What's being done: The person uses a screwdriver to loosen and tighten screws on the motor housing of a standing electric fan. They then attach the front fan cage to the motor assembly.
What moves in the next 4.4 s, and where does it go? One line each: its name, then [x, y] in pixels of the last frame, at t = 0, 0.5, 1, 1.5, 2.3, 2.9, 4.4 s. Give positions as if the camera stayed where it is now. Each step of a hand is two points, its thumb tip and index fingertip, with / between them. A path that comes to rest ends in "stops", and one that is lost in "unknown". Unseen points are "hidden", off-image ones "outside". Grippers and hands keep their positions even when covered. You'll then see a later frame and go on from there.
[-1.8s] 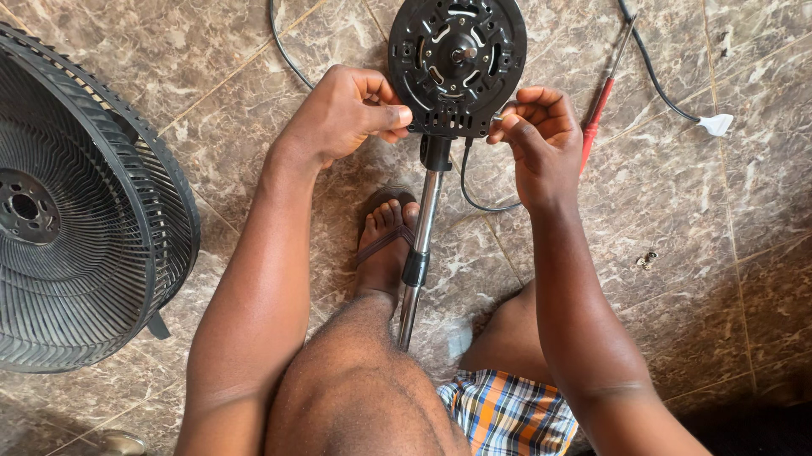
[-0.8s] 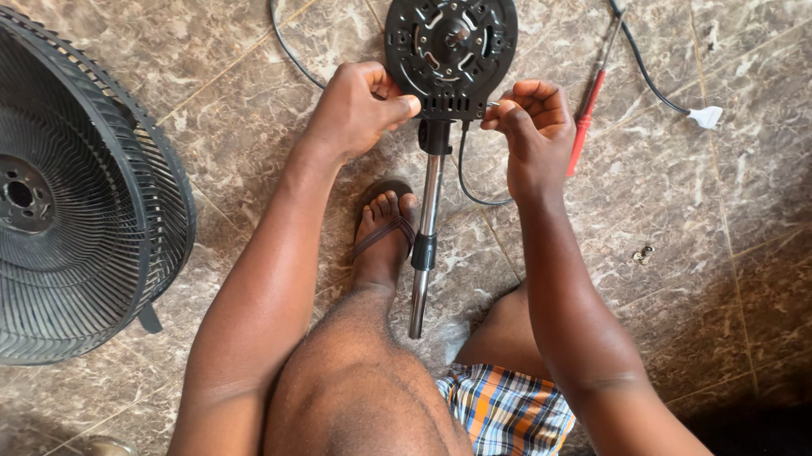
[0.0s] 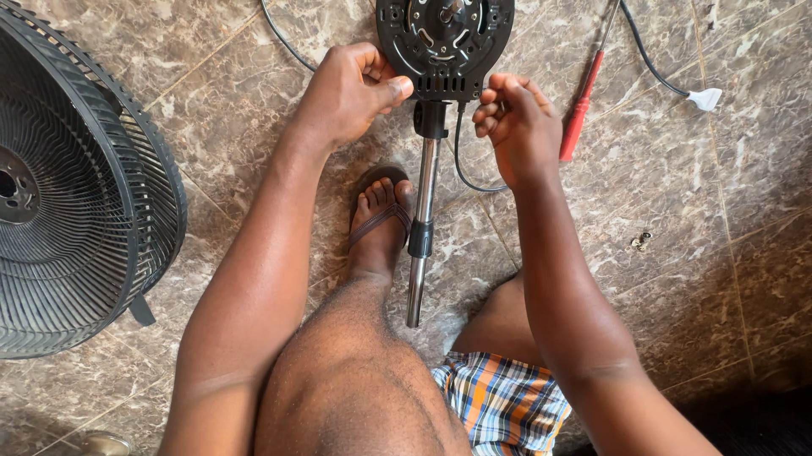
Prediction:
left hand: [407, 86]/[399, 82] [409, 84]/[399, 85] [363, 55]/[372, 53] [387, 46]/[391, 44] [432, 66]/[431, 66] stops
right hand: [511, 79]/[494, 82] [469, 82]/[481, 88] [533, 99]/[534, 83] [519, 68]/[526, 75] [485, 82]/[479, 79] [481, 73]/[482, 72] [476, 84]/[485, 82]

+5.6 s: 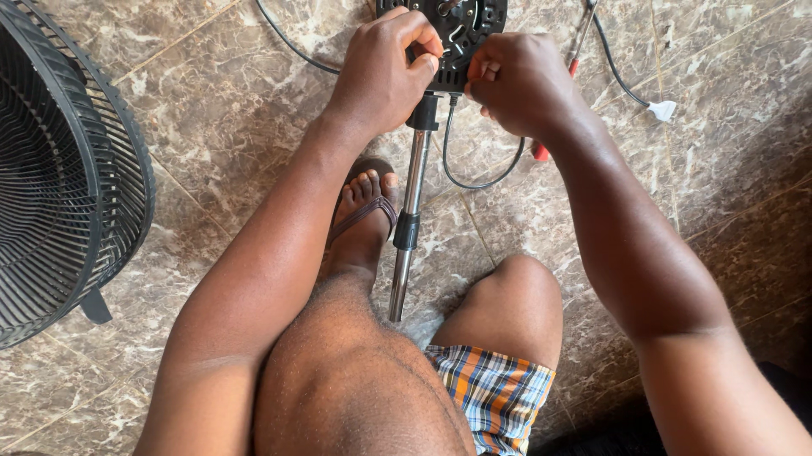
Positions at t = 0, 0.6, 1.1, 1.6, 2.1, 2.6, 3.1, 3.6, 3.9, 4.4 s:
black fan motor with chrome pole: [452, 30] [452, 30] [452, 30] [452, 30] [445, 26] [447, 30] [449, 31] [450, 21] [447, 20] [446, 12]
left hand: [430, 55]/[429, 54] [434, 51]/[434, 51] [396, 9]/[400, 11] [387, 14]/[387, 22] [423, 67]/[386, 45] [423, 67]/[398, 32] [428, 69]/[395, 38] [460, 80]/[474, 66] [473, 84]/[474, 74] [478, 88]/[473, 79]
right hand: [475, 88]/[481, 86] [479, 71]/[494, 73] [486, 69]/[482, 66] [488, 71]/[490, 73] [489, 84]/[488, 78] [478, 78]/[480, 83] [478, 84]/[481, 78] [479, 81]/[481, 81] [477, 83]/[485, 85] [546, 132]/[572, 130]

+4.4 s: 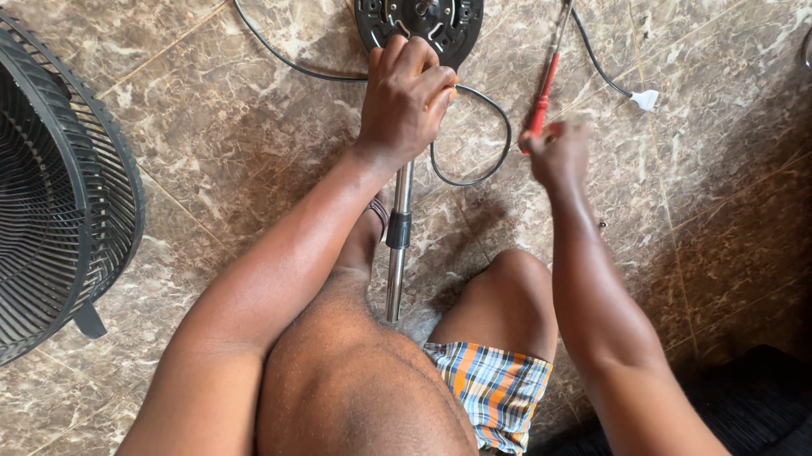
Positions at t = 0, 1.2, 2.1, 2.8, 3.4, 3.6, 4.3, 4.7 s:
black fan motor with chrome pole: [419, 23] [423, 16] [424, 13] [420, 2] stops
red-handled screwdriver: [548, 80] [572, 117] [557, 118] [524, 69] [517, 85] [510, 75] [489, 112] [465, 116]
right hand: [528, 132]/[553, 129] [649, 112]/[660, 102] [627, 91]/[648, 82] [550, 73]/[598, 58] [555, 33]/[585, 15] [540, 83]/[570, 58] [528, 125]/[503, 95] [521, 151]/[491, 114]

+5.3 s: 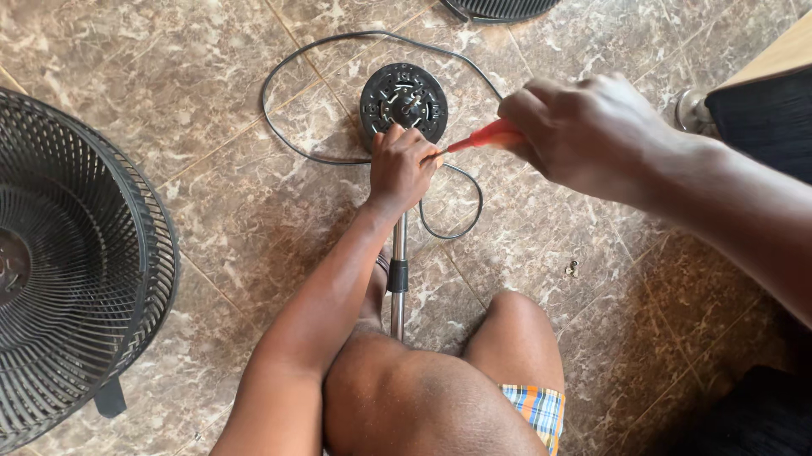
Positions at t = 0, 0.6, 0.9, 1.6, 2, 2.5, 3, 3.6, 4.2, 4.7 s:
red-handled screwdriver: [486, 136] [483, 143] [476, 146] [471, 141] [467, 147] [469, 141] [467, 144] [462, 150] [473, 143] [477, 147]
left hand: [442, 161]/[436, 155] [437, 164]/[436, 157] [437, 164]/[429, 158] [434, 165]/[430, 156] [436, 162]/[427, 154] [436, 164]/[430, 157] [439, 165]/[430, 156] [434, 174]/[423, 168] [426, 177]/[423, 154] [431, 169]/[424, 161]
right hand: [489, 148]/[520, 133] [505, 153]/[515, 136] [492, 146]/[530, 139] [484, 148]/[490, 133] [484, 160]/[478, 138] [482, 168]/[475, 134] [468, 164]/[458, 117] [456, 156]/[477, 123] [468, 146]/[515, 134] [486, 159]/[510, 142]

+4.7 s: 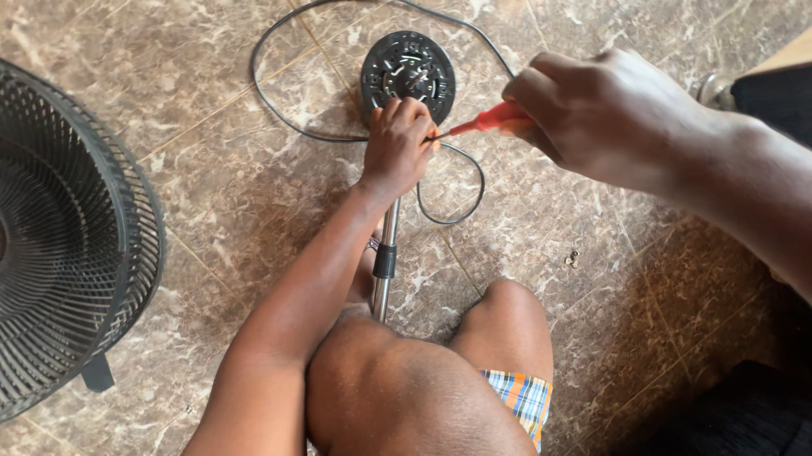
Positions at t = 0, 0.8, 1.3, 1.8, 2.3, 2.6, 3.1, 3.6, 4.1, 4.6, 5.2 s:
red-handled screwdriver: [490, 120] [547, 114] [488, 147] [464, 133] [464, 133] [464, 133] [464, 133] [464, 133] [486, 128] [466, 102] [439, 109]
left hand: [439, 145]/[432, 135] [435, 140]/[437, 134] [450, 142]/[449, 137] [551, 134]/[550, 132] [577, 83]/[575, 68] [566, 88]/[562, 88] [603, 102]/[601, 97] [485, 126]/[474, 126] [407, 128]/[393, 132] [387, 67]/[408, 68] [376, 100]/[380, 96]
right hand: [499, 136]/[527, 116] [633, 107]/[631, 115] [505, 190]/[516, 195] [587, 150]/[589, 149] [585, 129]/[594, 130] [578, 126]/[587, 129] [584, 121]/[598, 121] [564, 126]/[586, 127] [502, 154]/[513, 156] [507, 177]/[509, 166] [488, 169]/[496, 154]

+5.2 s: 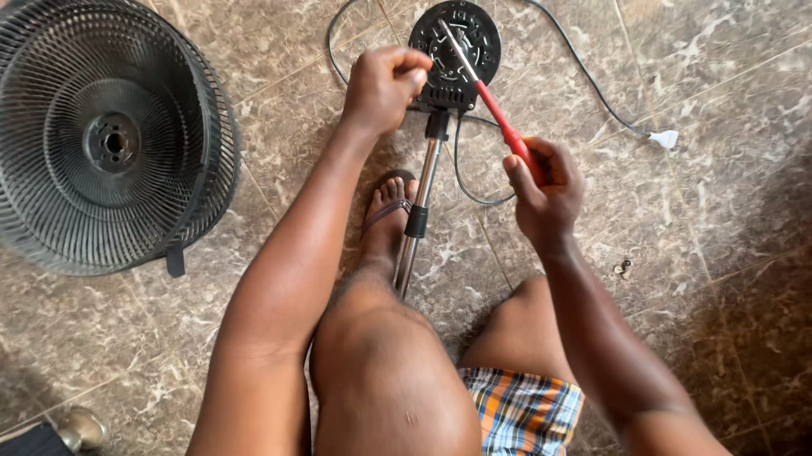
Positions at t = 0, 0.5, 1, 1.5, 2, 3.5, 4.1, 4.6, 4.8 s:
red-handled screwdriver: [490, 101] [481, 127] [480, 124] [490, 123] [551, 109] [463, 83] [457, 85] [449, 78] [446, 89]
small silver screw: [431, 61] [425, 101] hidden hidden hidden hidden hidden hidden hidden
left hand: [420, 75]/[426, 72] [419, 104]/[421, 97] [422, 98]/[421, 100] [429, 99]/[427, 98] [430, 104]/[427, 94] [428, 103]/[424, 97] stops
right hand: [512, 161]/[525, 148] [499, 166]/[511, 153] [497, 163]/[507, 152] [519, 148]/[526, 135] [569, 92]/[588, 89] [424, 73]/[446, 49] [440, 47]/[459, 33] [412, 77]/[437, 37] [437, 83]/[488, 84]

